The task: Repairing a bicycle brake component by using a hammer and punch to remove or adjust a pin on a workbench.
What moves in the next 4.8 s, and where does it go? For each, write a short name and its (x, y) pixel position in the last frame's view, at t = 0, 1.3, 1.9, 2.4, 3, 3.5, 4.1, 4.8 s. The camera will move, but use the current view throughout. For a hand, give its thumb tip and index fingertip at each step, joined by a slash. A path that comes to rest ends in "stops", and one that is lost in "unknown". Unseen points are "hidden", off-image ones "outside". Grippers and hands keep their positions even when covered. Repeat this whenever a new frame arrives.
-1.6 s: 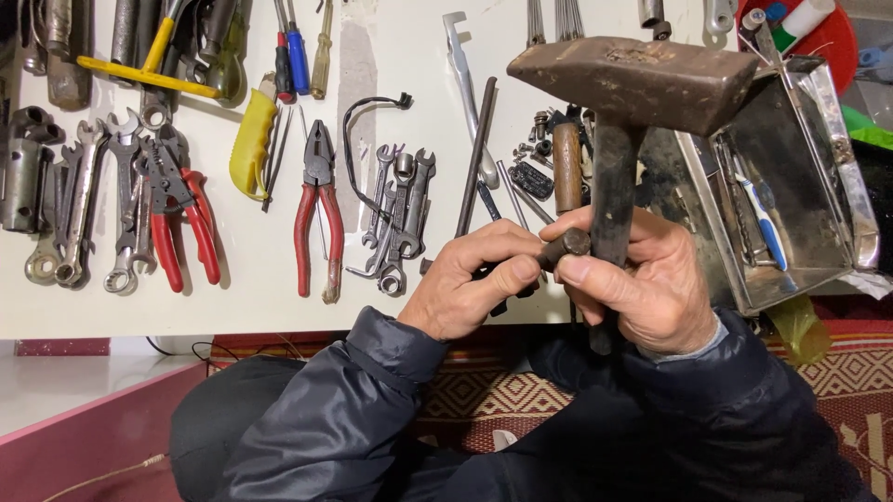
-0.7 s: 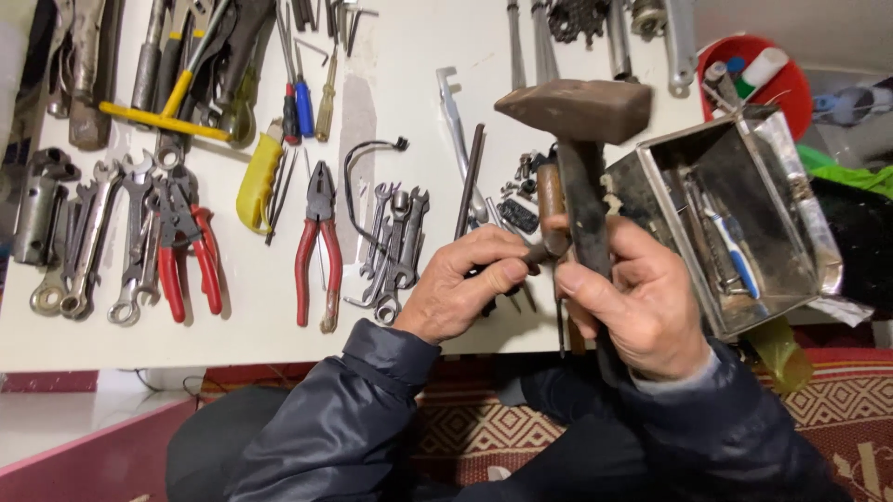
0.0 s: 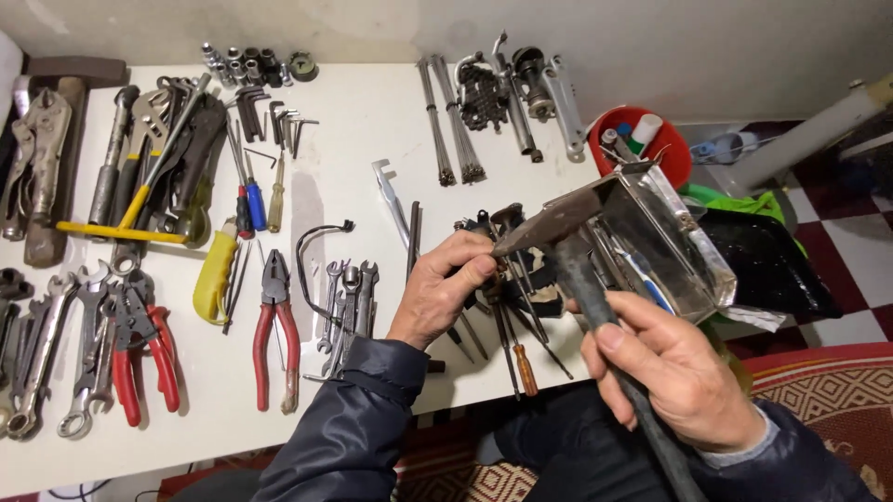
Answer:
hammer with rusty head and black handle: (586, 290) (638, 282) (838, 230) (644, 234) (641, 238) (641, 250) (615, 260) (598, 264)
dark steel punch: (497, 257) (519, 256) (505, 251) (545, 279) (560, 305) (566, 309) (554, 312) (547, 313)
left hand: (491, 265)/(500, 263) (507, 272)/(515, 273) (497, 267)/(503, 273) (523, 295)/(533, 303) (548, 339)/(547, 280) (546, 345)/(539, 261) (547, 350)/(544, 271) (548, 343)/(551, 288)
right hand: (609, 333)/(572, 304) (671, 336)/(637, 274) (825, 300)/(808, 274) (610, 277)/(591, 262) (597, 307)/(596, 285) (600, 316)/(598, 293) (583, 321)/(583, 299) (577, 324)/(573, 303)

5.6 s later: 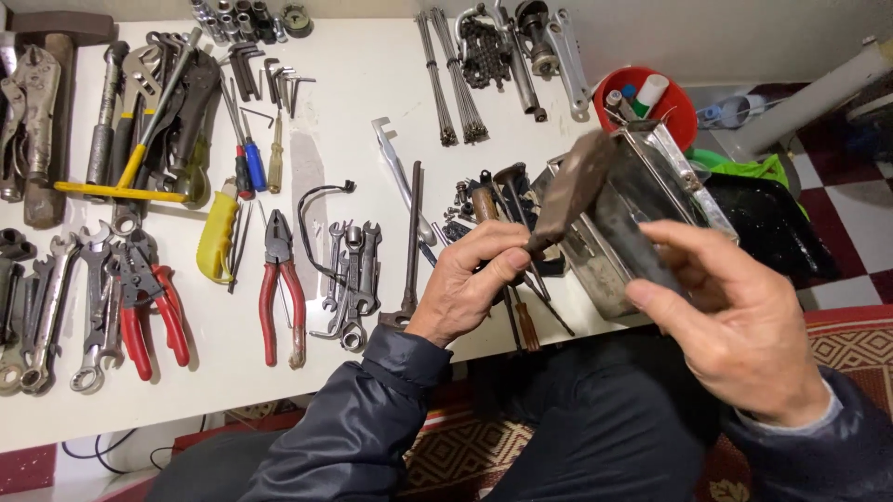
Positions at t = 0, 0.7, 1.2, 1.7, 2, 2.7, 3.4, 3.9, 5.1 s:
hammer with rusty head and black handle: (628, 248) (655, 251) (764, 226) (665, 247) (657, 254) (545, 194) (614, 166) (621, 169) (583, 177)
dark steel punch: (530, 245) (528, 237) (523, 242) (520, 237) hidden hidden (543, 222) (562, 226) (535, 240)
black bicycle brake component: hidden hidden hidden hidden hidden (488, 296) (466, 280) (464, 280) (473, 285)
left hand: (524, 259)/(536, 246) (514, 251)/(527, 242) (514, 253)/(524, 244) (509, 254)/(521, 242) (490, 245)/(501, 238) (492, 251)/(515, 255) (439, 216)/(498, 216) (439, 214)/(501, 226) (459, 225)/(506, 244)
right hand: (640, 302)/(641, 233) (695, 317)/(692, 235) (736, 300)/(793, 213) (698, 321)/(705, 237) (668, 307)/(681, 235) (511, 244)/(509, 205) (578, 204)/(563, 191) (599, 205)/(579, 197) (564, 223)/(544, 212)

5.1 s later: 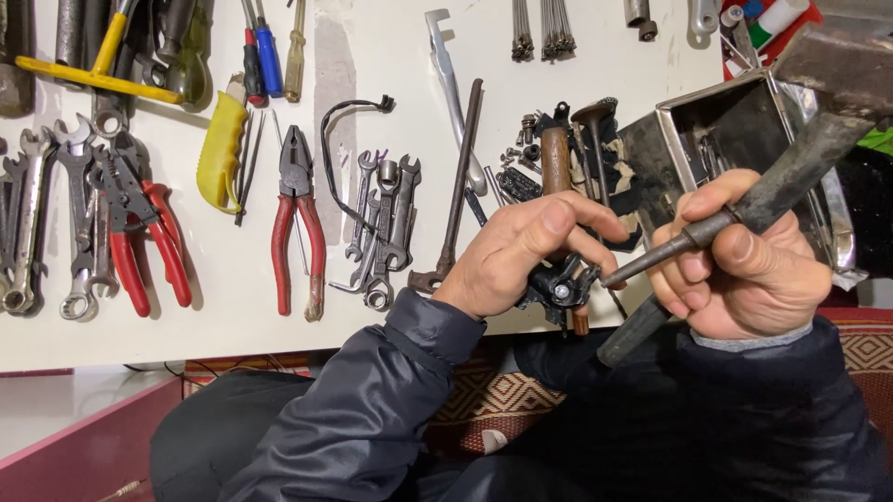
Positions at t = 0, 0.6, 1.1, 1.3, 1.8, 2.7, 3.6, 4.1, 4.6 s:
hammer with rusty head and black handle: (795, 170) (792, 177) (761, 194) (758, 195) (722, 223) (700, 213) (712, 209) (699, 231) (885, 225)
dark steel punch: (673, 248) (666, 254) (641, 256) (641, 252) (623, 264) (616, 249) (610, 221) (597, 184) hidden
black bicycle brake component: (561, 287) (554, 283) (551, 281) (554, 282) (553, 283) (556, 273) (552, 256) hidden hidden
left hand: (561, 207)/(613, 232) (536, 191)/(607, 239) (530, 177)/(609, 232) (535, 179)/(610, 235) (546, 192)/(606, 239) (562, 202)/(599, 246) (589, 238)/(595, 226) (586, 200)/(596, 186) (567, 188)/(574, 170)
right hand: (732, 236)/(699, 208) (727, 245)/(694, 214) (683, 256)/(665, 225) (677, 253)/(661, 222) (636, 279)/(639, 240) (626, 261)/(633, 228) (668, 259)/(692, 167) (723, 287)/(745, 190) (820, 293)/outside

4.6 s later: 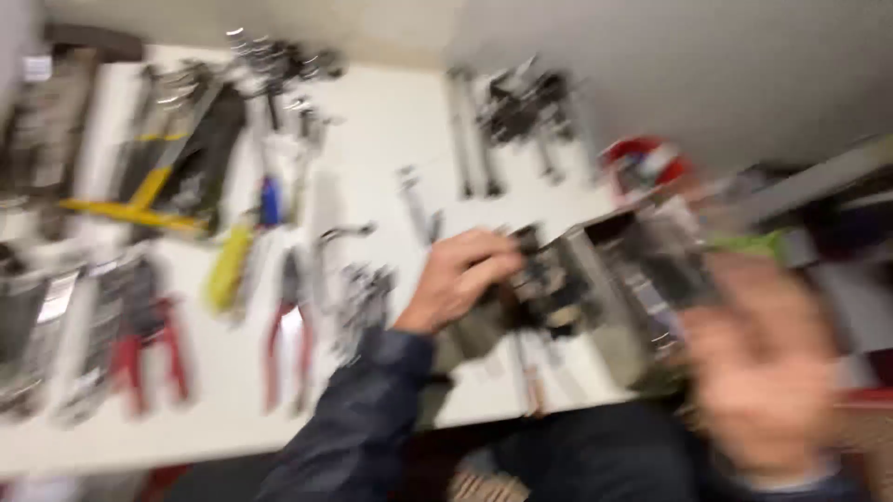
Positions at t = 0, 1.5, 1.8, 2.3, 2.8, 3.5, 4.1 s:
hammer with rusty head and black handle: (684, 272) (634, 225) (615, 253) (589, 266) (579, 274) (580, 267) (576, 263)
dark steel punch: hidden (538, 238) (525, 253) (515, 259) (515, 266) (523, 265) (530, 258)
left hand: (496, 264)/(500, 252) (484, 238)/(525, 259) (483, 240)/(522, 266) (475, 233)/(523, 270) (485, 240)/(524, 274) (516, 277)/(526, 278) (522, 290)/(528, 291)
right hand: (665, 322)/(693, 268) (585, 257)/(573, 231) (560, 288)/(550, 256) (537, 303)/(537, 268) (534, 307)/(537, 271) (540, 296)/(539, 264) (534, 287)/(536, 259)

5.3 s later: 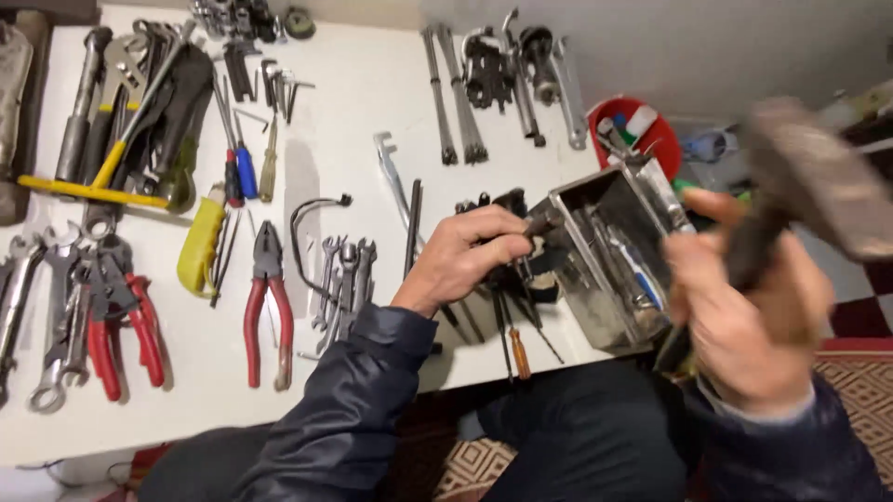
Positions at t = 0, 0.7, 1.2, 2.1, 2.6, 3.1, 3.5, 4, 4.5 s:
hammer with rusty head and black handle: (754, 240) (650, 213) (589, 236) (512, 294) (478, 319) stops
dark steel punch: (533, 227) (568, 237) (555, 251) (481, 314) (444, 346) stops
black bicycle brake component: (500, 275) (497, 258) (504, 257) (499, 248) (472, 238) (466, 235) stops
rusty engine valve with long stem: (519, 227) (519, 227) (519, 227) (519, 227) (519, 227) (519, 227) (504, 229) (510, 235) (497, 240)
left hand: (523, 252)/(530, 250) (542, 299)/(526, 206) (549, 307)/(519, 195) (541, 291)/(500, 178) (518, 247)/(488, 180) (512, 229)/(490, 206) (512, 229)/(493, 195) (505, 223)/(487, 195) (508, 232)/(489, 192)
right hand: (677, 254)/(696, 208) (596, 234)/(595, 222) (560, 248)/(557, 247) (458, 301)/(455, 291) (510, 283)/(513, 278) (523, 281)/(536, 272) (505, 280)/(515, 270) (514, 286)/(525, 279) (511, 270)/(511, 254)

